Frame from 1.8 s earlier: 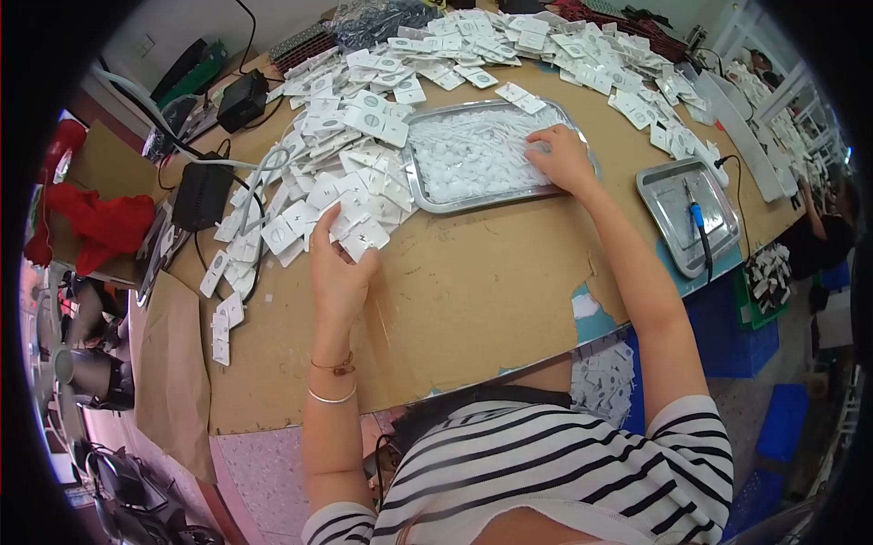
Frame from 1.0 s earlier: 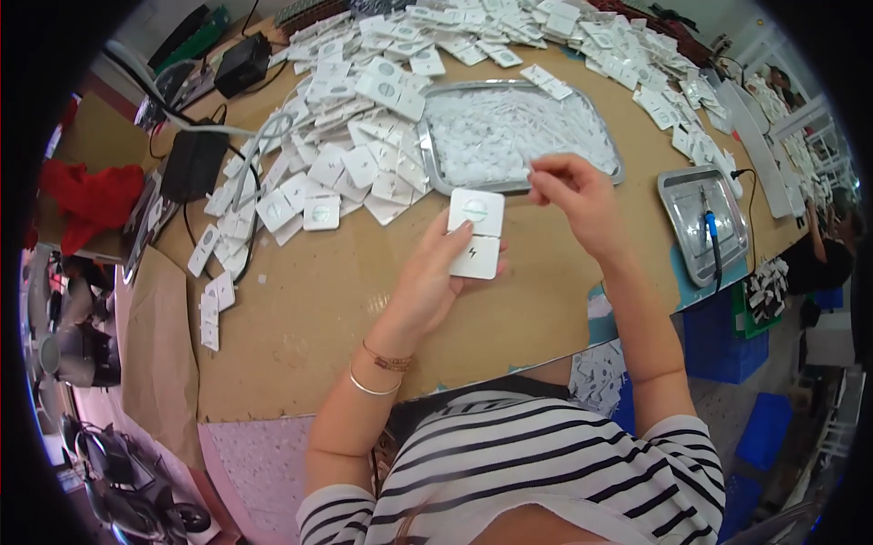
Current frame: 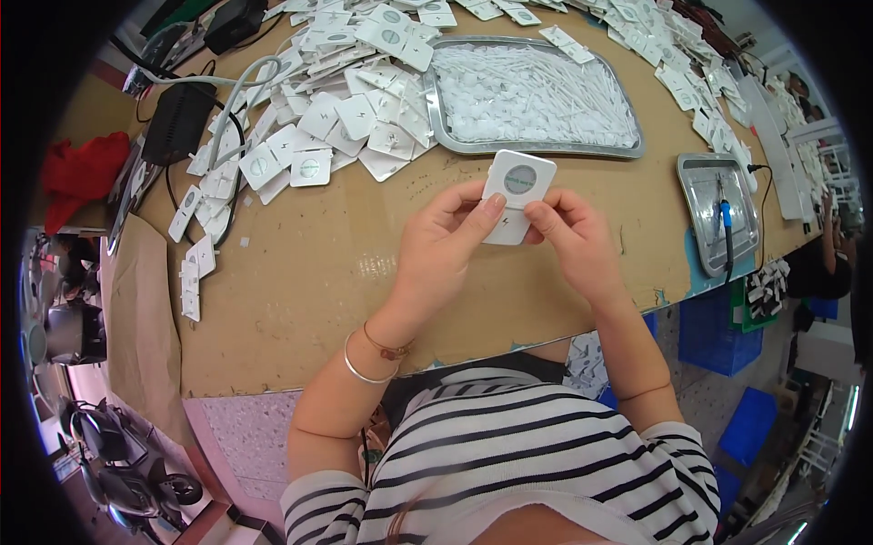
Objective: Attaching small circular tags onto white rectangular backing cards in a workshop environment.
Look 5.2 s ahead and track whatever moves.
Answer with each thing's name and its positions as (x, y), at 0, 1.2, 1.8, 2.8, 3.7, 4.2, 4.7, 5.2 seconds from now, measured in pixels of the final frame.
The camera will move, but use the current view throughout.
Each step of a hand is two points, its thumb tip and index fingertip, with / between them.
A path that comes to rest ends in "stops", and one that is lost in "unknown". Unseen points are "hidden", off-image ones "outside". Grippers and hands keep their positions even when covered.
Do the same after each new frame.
white hinged rectangular card: (516, 196) (457, 189) (458, 187) (471, 189) (481, 198) (630, 200) (621, 168) (629, 171)
left hand: (494, 201)/(501, 189) (466, 185)/(477, 179) (470, 183)/(480, 180) (492, 194)/(493, 175) (504, 219)/(497, 195) (414, 143)/(410, 100) (408, 138)/(416, 114) (388, 134)/(401, 116)
right hand: (530, 204)/(533, 214) (527, 125)/(519, 112) (516, 114)/(516, 106) (542, 159)/(520, 150) (502, 187)/(515, 166) (638, 189)/(641, 171) (619, 148)/(622, 143) (642, 134)/(638, 135)

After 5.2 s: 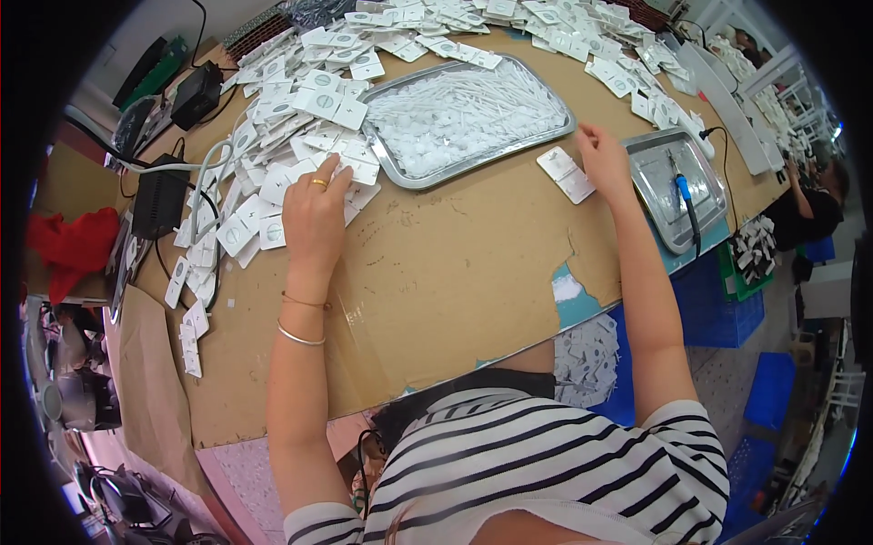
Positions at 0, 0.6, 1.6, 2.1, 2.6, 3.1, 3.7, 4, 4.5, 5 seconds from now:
white hinged rectangular card: hidden (370, 201) (386, 206) (391, 224) (391, 226) (364, 220) (346, 235) (377, 229) (382, 235) (395, 242)
small white plastic clip: hidden hidden hidden hidden hidden (440, 133) (438, 200) hidden hidden hidden
left hand: (336, 191)/(343, 173) (362, 217)/(363, 215) (394, 220)/(382, 194) (373, 217)/(396, 219) (382, 229)/(396, 232) (357, 217)/(377, 222) (356, 227)/(389, 227) (348, 215)/(418, 217) (362, 214)/(431, 247) (379, 216)/(433, 241)
right hand: (577, 132)/(575, 135) (512, 112)/(512, 103) (427, 221)/(419, 208) (420, 219)/(423, 211) (423, 233)/(422, 235) (440, 133)/(439, 126) (447, 197)/(443, 205) (422, 216)/(426, 208) (413, 219)/(426, 208) (417, 216)/(434, 189)

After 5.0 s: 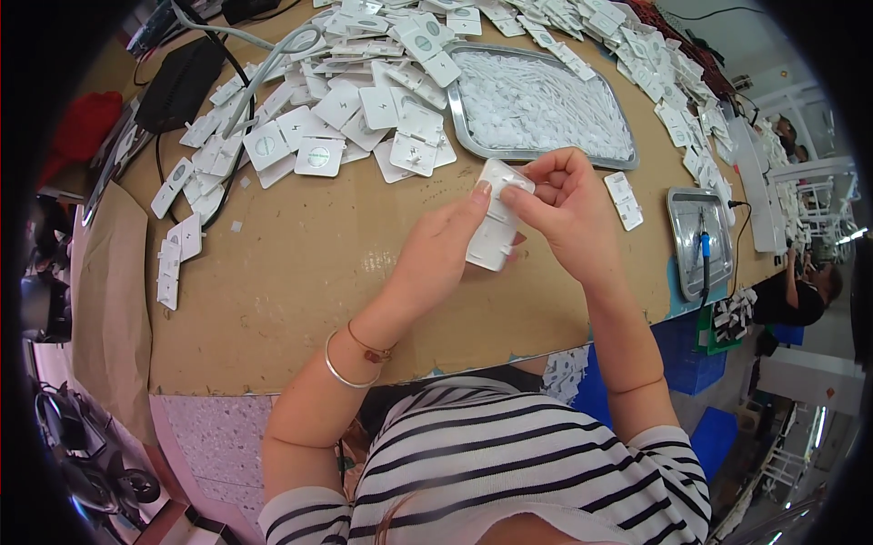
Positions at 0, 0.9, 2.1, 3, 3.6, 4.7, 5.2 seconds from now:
white hinged rectangular card: (498, 214) (511, 230) (599, 198) stops
white hinged rectangular card: (430, 53) (430, 53) (427, 35) (486, 168) (509, 182) (457, 162) (495, 200)
left hand: (476, 178)/(512, 223) (499, 223)/(480, 233) (445, 69)/(397, 30) (491, 170)/(481, 153) (495, 175)/(500, 174) (479, 186)/(482, 182) (491, 201)/(516, 209)
right hand: (509, 192)/(531, 172) (521, 220)/(530, 196) (624, 185)/(636, 179) (552, 159)/(548, 144) (534, 188)/(535, 175) (550, 115)/(539, 114) (525, 192)/(525, 194)

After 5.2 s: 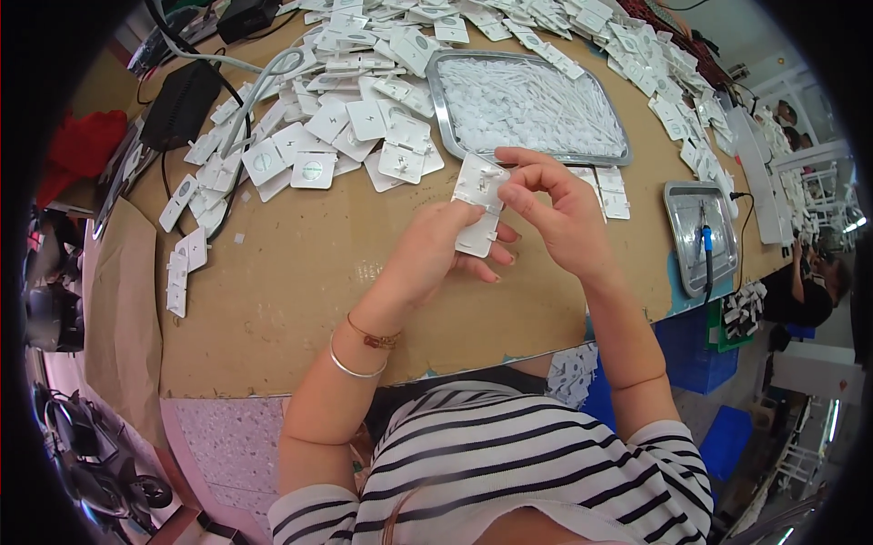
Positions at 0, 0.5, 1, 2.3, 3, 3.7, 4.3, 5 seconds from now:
white hinged rectangular card: (479, 203) (477, 206) (479, 213) (506, 224) (557, 196) stops
white hinged rectangular card: (405, 149) (405, 149) (405, 149) (405, 149) (413, 136) (392, 125) (444, 157) (476, 178)
left hand: (474, 205)/(502, 211) (479, 204)/(507, 217) (483, 210)/(511, 227) (495, 219)/(482, 226) (435, 159)/(398, 120) (392, 132)/(388, 122) (456, 187)/(444, 154) (467, 184)/(468, 174)
right hand: (508, 193)/(509, 195) (498, 187)/(495, 179) (497, 186)/(510, 177) (517, 213)/(528, 186) (591, 156)/(595, 144) (551, 104)/(549, 103) (490, 188)/(474, 182) (500, 186)/(499, 171)

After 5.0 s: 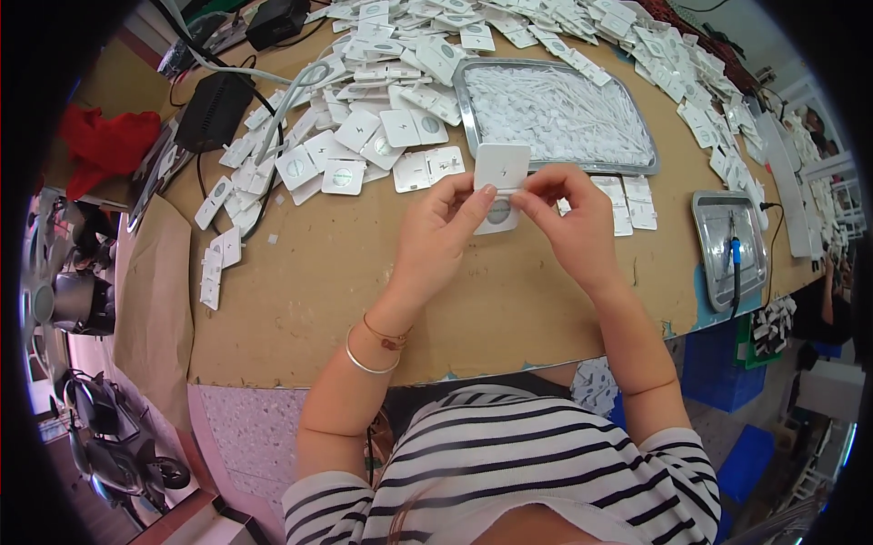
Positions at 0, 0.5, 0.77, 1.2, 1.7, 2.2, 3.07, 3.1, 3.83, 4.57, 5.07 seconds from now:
white hinged rectangular card: (499, 188) (503, 194) (507, 191) (470, 179) (444, 177) (467, 200) (475, 221) (476, 221) (550, 212) (537, 220) (537, 220)
white hinged rectangular card: (428, 168) (428, 168) (428, 168) (428, 168) (428, 168) (428, 168) (428, 168) (428, 168) (428, 168) (460, 161) (508, 196)
left hand: (490, 194)/(492, 184) (490, 203)/(490, 195) (489, 205)/(486, 192) (471, 190)/(468, 187) (442, 171)/(458, 175) (452, 174)/(507, 188) (483, 195)/(509, 257) (483, 195)/(509, 258) (543, 202)/(507, 220) (427, 149)/(445, 158) (500, 203)/(504, 189)
right hand: (523, 196)/(523, 181) (522, 198)/(516, 195) (518, 206)/(517, 202) (546, 115)/(545, 110) (556, 100)/(547, 102) (553, 179)/(541, 171) (508, 206)/(526, 193) (508, 205)/(528, 191) (592, 193)/(600, 177) (592, 119)/(593, 118) (530, 205)/(523, 195)

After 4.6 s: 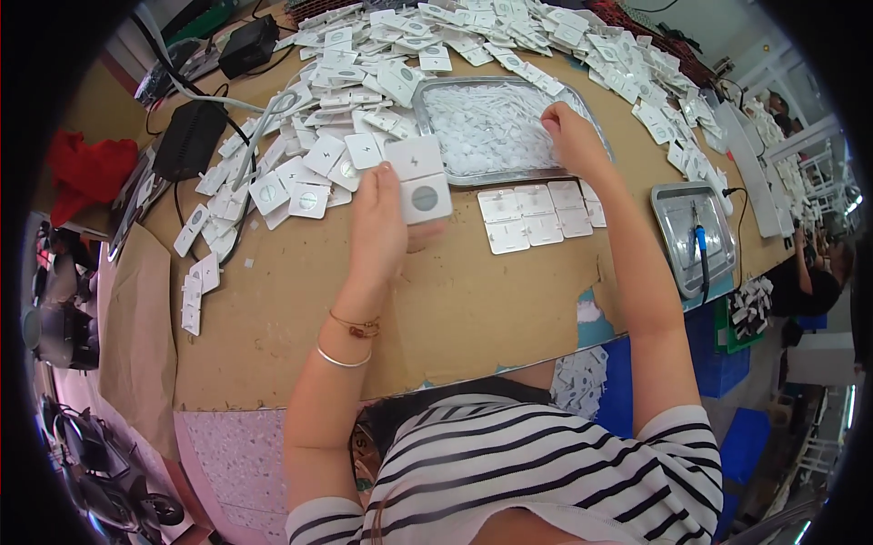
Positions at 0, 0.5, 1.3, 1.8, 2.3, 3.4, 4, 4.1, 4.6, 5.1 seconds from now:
white hinged rectangular card: (419, 178) (465, 208) (473, 214) (429, 207) (433, 211) (444, 218) (459, 229) (460, 232) (467, 242) (467, 241)
left hand: (387, 169)/(404, 177) (458, 215)/(461, 202) (456, 222)/(455, 211) (414, 195)/(428, 203) (416, 195)/(434, 209) (412, 191)/(468, 203) (431, 196)/(485, 233) (434, 200)/(483, 246) (447, 208)/(485, 259) (453, 225)/(457, 241)
right hand: (545, 128)/(547, 126) (487, 214)/(479, 205) (484, 221)/(491, 217) (484, 133)/(488, 129) (495, 132)/(496, 128) (497, 194)/(493, 188) (469, 217)/(475, 209) (470, 218)/(477, 203) (473, 224)/(485, 198) (472, 226)/(477, 202)

